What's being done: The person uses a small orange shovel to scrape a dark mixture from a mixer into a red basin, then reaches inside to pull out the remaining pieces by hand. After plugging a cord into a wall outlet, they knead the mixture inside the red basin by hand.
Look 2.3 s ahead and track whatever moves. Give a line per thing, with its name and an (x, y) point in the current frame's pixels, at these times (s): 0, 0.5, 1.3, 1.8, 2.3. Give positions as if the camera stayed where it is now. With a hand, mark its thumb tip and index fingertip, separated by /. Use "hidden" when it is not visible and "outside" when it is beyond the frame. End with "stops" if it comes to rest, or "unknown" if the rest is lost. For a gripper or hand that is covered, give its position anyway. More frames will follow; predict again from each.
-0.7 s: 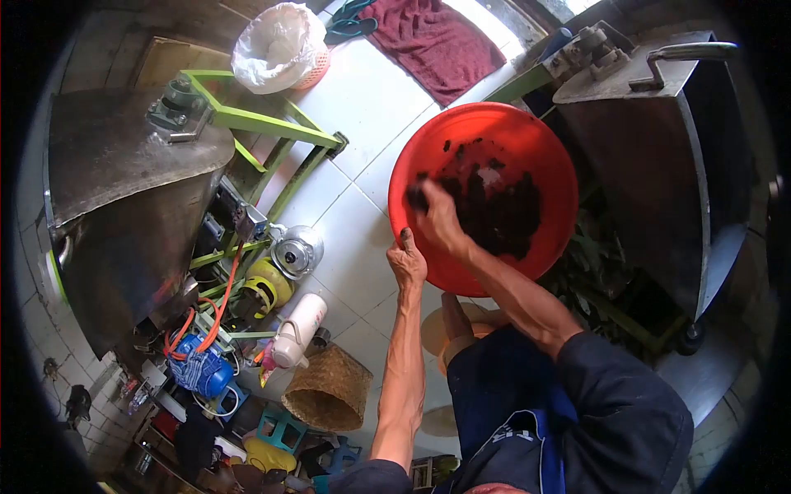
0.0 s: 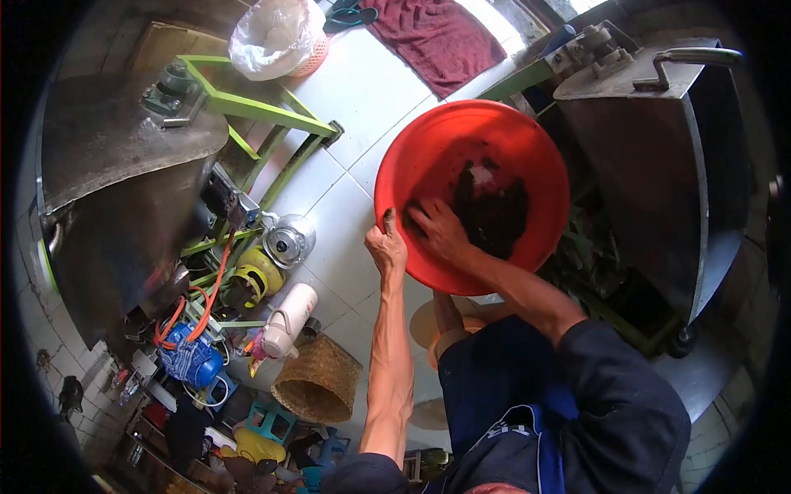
red plastic basin: (472, 198) (482, 211) (480, 204) stops
dark crumbly mixture: (487, 212) (479, 226) (444, 201) (457, 188) (456, 195)
right hand: (417, 220)/(415, 201) (458, 220)/(472, 201) (421, 238)/(460, 222) (489, 210)/(490, 180) (499, 196)/(496, 175)

